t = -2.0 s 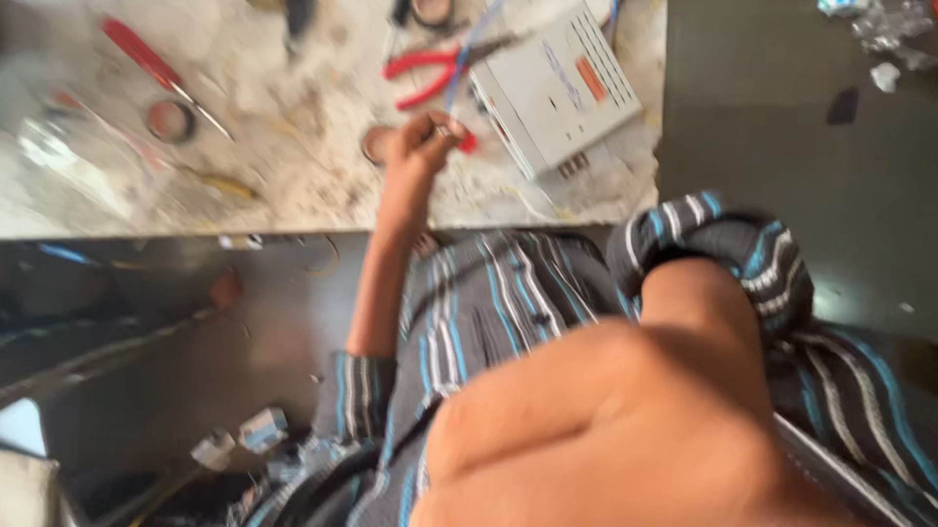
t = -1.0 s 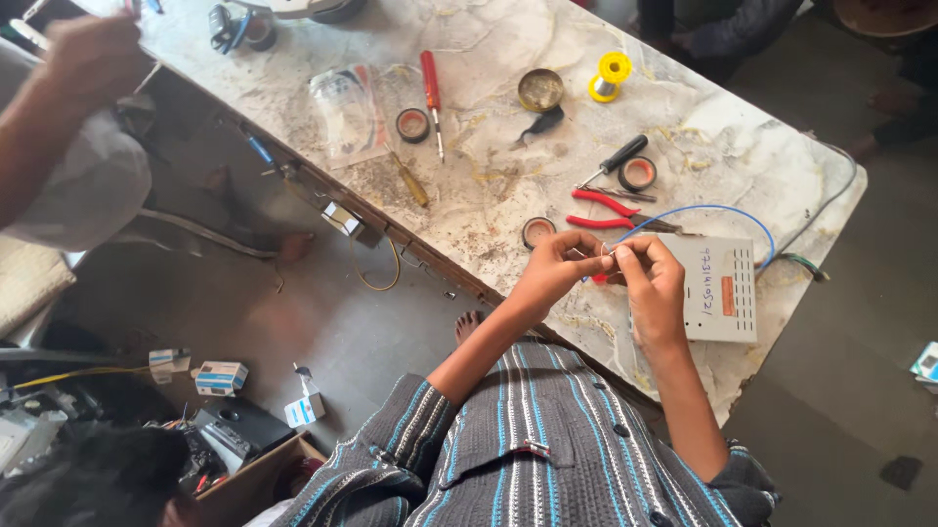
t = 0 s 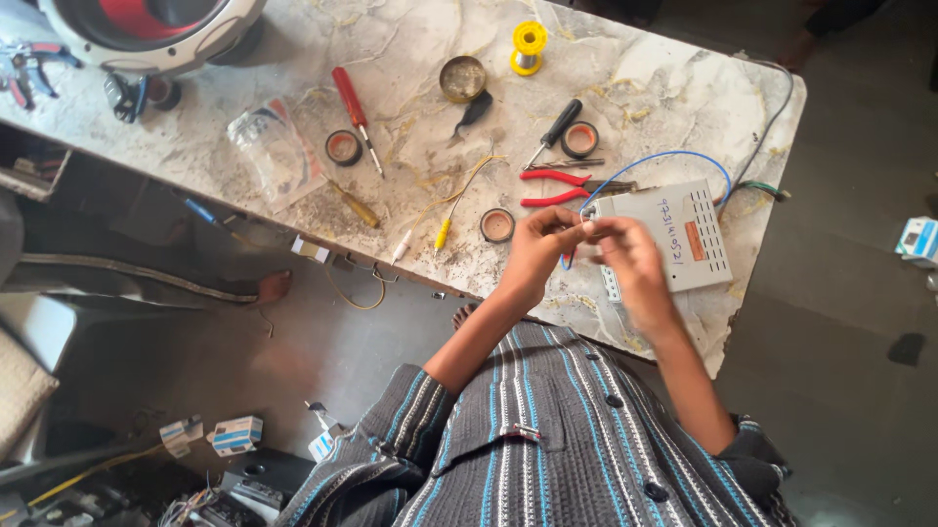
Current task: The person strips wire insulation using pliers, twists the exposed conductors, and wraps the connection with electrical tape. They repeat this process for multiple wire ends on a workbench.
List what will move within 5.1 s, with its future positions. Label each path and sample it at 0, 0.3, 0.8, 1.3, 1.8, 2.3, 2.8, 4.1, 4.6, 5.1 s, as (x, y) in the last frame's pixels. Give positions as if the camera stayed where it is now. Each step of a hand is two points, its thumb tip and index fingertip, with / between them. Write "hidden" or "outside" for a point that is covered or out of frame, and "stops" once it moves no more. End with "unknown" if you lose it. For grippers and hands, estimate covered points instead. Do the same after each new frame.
cable with yellow and white RCA plugs: (453, 205) (453, 205) (409, 239) (457, 225) (518, 252) (533, 254) (498, 226) (596, 265) (585, 286) (579, 286)
left hand: (590, 230)/(585, 229) (598, 230)/(595, 228) (499, 138)/(473, 141) (529, 185)/(529, 176) (552, 195)/(560, 198) (568, 209)/(571, 204) (579, 211)/(579, 202) (599, 220)/(603, 225) (613, 244)/(614, 251) (613, 251)/(617, 256)
right hand: (608, 237)/(606, 227) (602, 237)/(609, 229) (620, 237)/(637, 229) (612, 234)/(627, 226) (575, 212)/(576, 205) (583, 211)/(586, 204) (592, 210)/(605, 182) (630, 231)/(628, 223) (632, 249)/(628, 235) (632, 258)/(630, 242)

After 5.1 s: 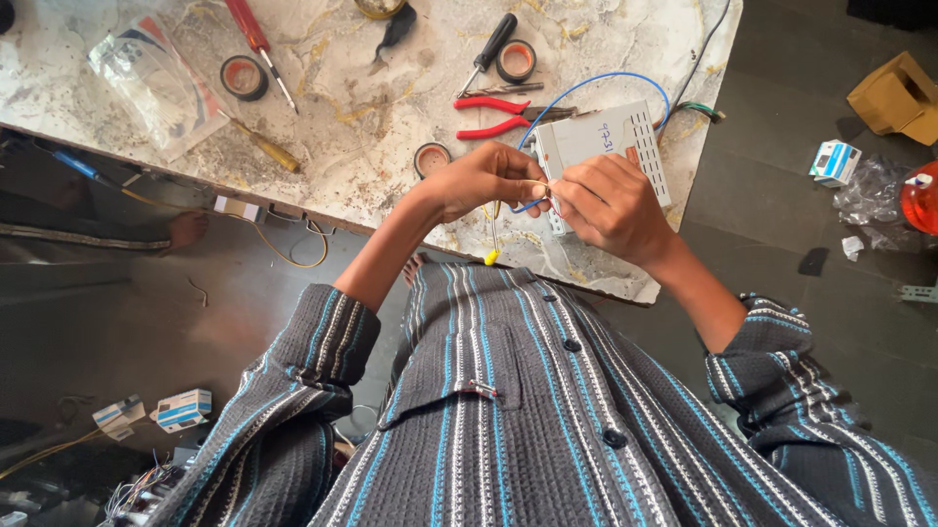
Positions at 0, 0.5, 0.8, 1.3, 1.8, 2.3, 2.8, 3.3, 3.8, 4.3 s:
cable with yellow and white RCA plugs: (494, 227) (495, 226) (496, 227) (489, 233) (485, 236) (458, 171) (457, 175) (464, 169) (475, 176) (478, 171)
left hand: (542, 194)/(547, 200) (543, 195)/(548, 183) (542, 189)/(546, 185) (543, 201)/(547, 199) (556, 213)/(555, 205) (551, 212)/(553, 201) (551, 208)/(550, 196) (550, 214)/(557, 203) (558, 215)/(562, 204) (562, 225)/(568, 213)
right hand: (562, 202)/(558, 183) (564, 196)/(563, 186) (566, 195)/(563, 183) (564, 200)/(561, 187) (562, 208)/(571, 199) (570, 208)/(569, 211) (565, 212)/(569, 199) (562, 213)/(561, 214) (579, 220)/(585, 208) (577, 230)/(574, 223)

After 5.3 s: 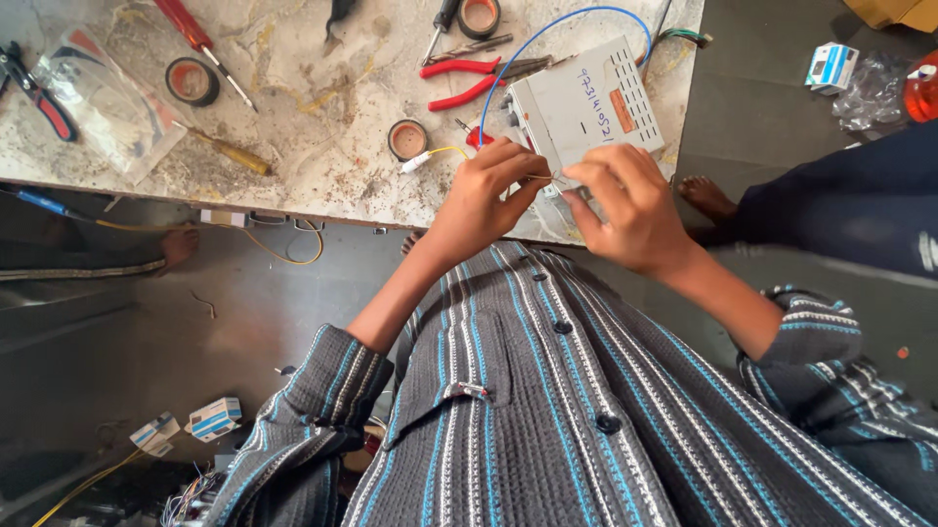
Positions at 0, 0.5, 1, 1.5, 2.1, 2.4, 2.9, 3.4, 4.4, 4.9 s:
blue cable: (545, 28) (541, 57) (539, 78) (595, 22) (572, 14) (571, 17) (574, 16) (573, 16) (564, 21) (552, 21)
cable with yellow and white RCA plugs: (448, 149) (400, 171) (444, 168) (487, 165) (491, 163) (491, 166) (490, 168) (495, 159) (488, 165) (482, 167)
grey metal stereo box: (586, 107) (586, 107) (586, 107) (586, 151) (600, 137) (599, 137) (597, 136) (599, 132) (594, 141) (586, 140)
left hand: (542, 188)/(543, 176) (508, 160)/(507, 150) (485, 157)/(487, 158) (500, 83)/(503, 100) (494, 73)/(506, 73) (490, 79)/(503, 77) (486, 84)/(501, 78) (492, 115)/(492, 79) (473, 65)/(479, 65) (491, 73)/(500, 74)
right hand: (573, 196)/(576, 174) (533, 155)/(541, 170) (510, 175)/(509, 162) (533, 69)/(538, 85) (538, 70)/(529, 78) (540, 72)/(528, 78) (546, 65)/(535, 61) (526, 76)/(523, 69) (509, 88)/(509, 84) (498, 94)/(494, 89)

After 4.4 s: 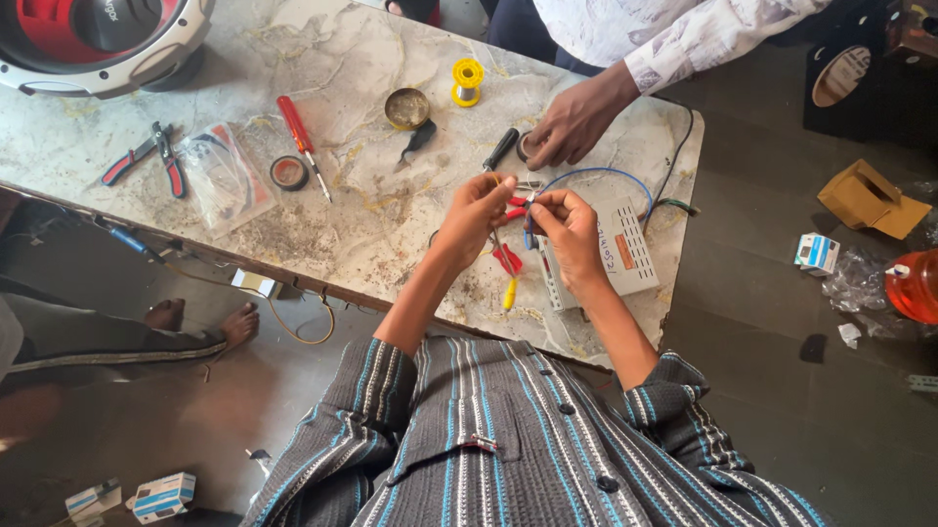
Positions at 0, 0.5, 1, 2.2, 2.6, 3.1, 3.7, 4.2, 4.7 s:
cable with yellow and white RCA plugs: (506, 261) (501, 260) (510, 258) (508, 243) (474, 246) (437, 268) (455, 257) (468, 249) (467, 254)
grey metal stereo box: (596, 258) (592, 254) (592, 254) (582, 238) (587, 254) (567, 260) stops
left hand: (510, 185)/(514, 185) (523, 192)/(528, 195) (526, 192)/(537, 196) (529, 177)/(538, 180) (467, 179)/(478, 172) (469, 178)/(470, 181) (472, 183)/(475, 183) (456, 180)/(470, 178) (483, 192)/(484, 189)
right hand: (534, 206)/(535, 203) (528, 208)/(525, 204) (545, 204)/(548, 198) (562, 172)/(559, 185) (522, 178)/(518, 183) (496, 188)/(495, 195) (497, 166)/(497, 174) (525, 153)/(502, 162) (501, 188)/(504, 175)

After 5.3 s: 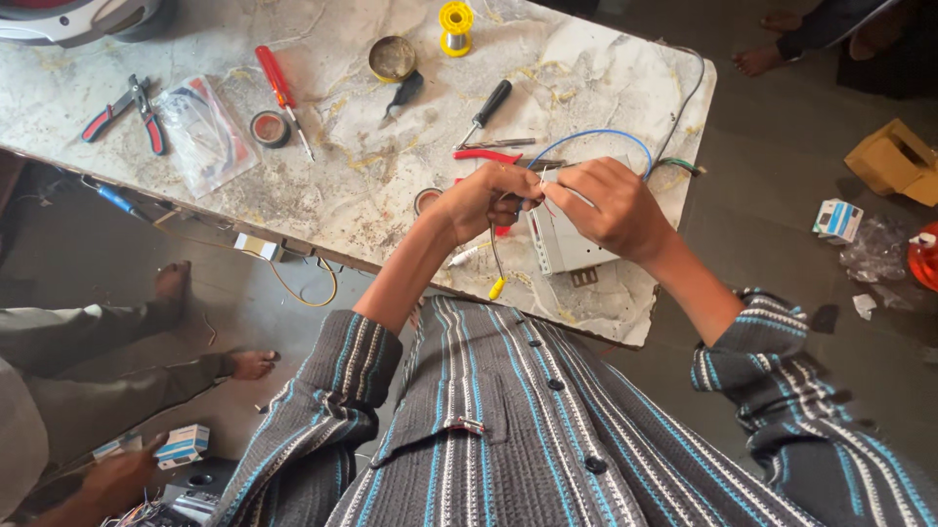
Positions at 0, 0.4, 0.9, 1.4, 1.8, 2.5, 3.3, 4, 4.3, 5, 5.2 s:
blue cable: (583, 133) (579, 122) (567, 133) (565, 128) (560, 133) (574, 130) (574, 132) (578, 131) (566, 133) (601, 143) (609, 141)
cable with yellow and white RCA plugs: (495, 255) (480, 236) (488, 248) (500, 249) (493, 251) (479, 267) (476, 266) (458, 231) (448, 227) (537, 187) (479, 208)
grey metal stereo box: (586, 222) (587, 213) (585, 220) (587, 215) (583, 215) (588, 214) (588, 216) (593, 214) (593, 214) (619, 228) (618, 231)
left hand: (533, 190)/(530, 196) (534, 214)/(544, 197) (505, 182)/(540, 196) (549, 203)/(543, 192) (543, 203)/(539, 204) (544, 230)/(540, 218) (542, 234)/(538, 221) (539, 240)/(542, 225) (536, 234)/(538, 217) (544, 200)/(552, 172) (522, 154)/(530, 147)
right hand: (561, 199)/(552, 184) (558, 197)/(556, 206) (559, 207)/(554, 194) (559, 191)/(556, 204) (560, 205)/(554, 189) (558, 228)/(556, 220) (556, 228)/(562, 221) (551, 243)/(554, 244) (555, 240)/(561, 231) (573, 188)/(576, 203) (570, 167)/(563, 171)

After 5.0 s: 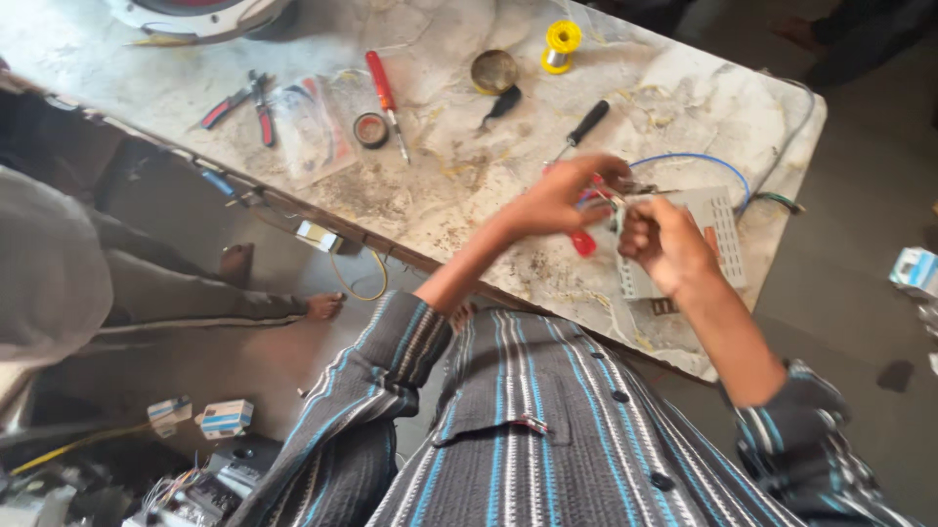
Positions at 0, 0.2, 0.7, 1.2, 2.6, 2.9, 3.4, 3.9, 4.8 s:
blue cable: (674, 155) (684, 153) (665, 154) (621, 129) (621, 129) (605, 101) (658, 107) (685, 126) (672, 125)
cable with yellow and white RCA plugs: (604, 193) (544, 209) (549, 208) (501, 162) (501, 162) (482, 154) (540, 180) (564, 219) (565, 234)
red and blue wire stripper: (249, 102) (249, 102) (249, 102) (249, 102) (589, 226) (605, 240) (560, 225) (567, 216) (568, 217)
grey metal stereo box: (679, 244) (676, 247) (649, 228) stops
left hand: (604, 209)/(614, 181) (586, 161)/(594, 155) (547, 143)/(559, 146) (405, 131)/(391, 117) (467, 99)/(460, 90) (480, 91)/(483, 98) (528, 147)/(525, 152) (568, 182)/(566, 187) (569, 196)/(553, 198)
right hand: (632, 200)/(634, 215) (632, 179)/(625, 182) (623, 164)/(613, 169) (596, 202)/(588, 205) (598, 214)/(575, 208) (607, 229)/(585, 232) (553, 220)/(551, 228) (556, 211)/(559, 216) (556, 214)/(564, 225)

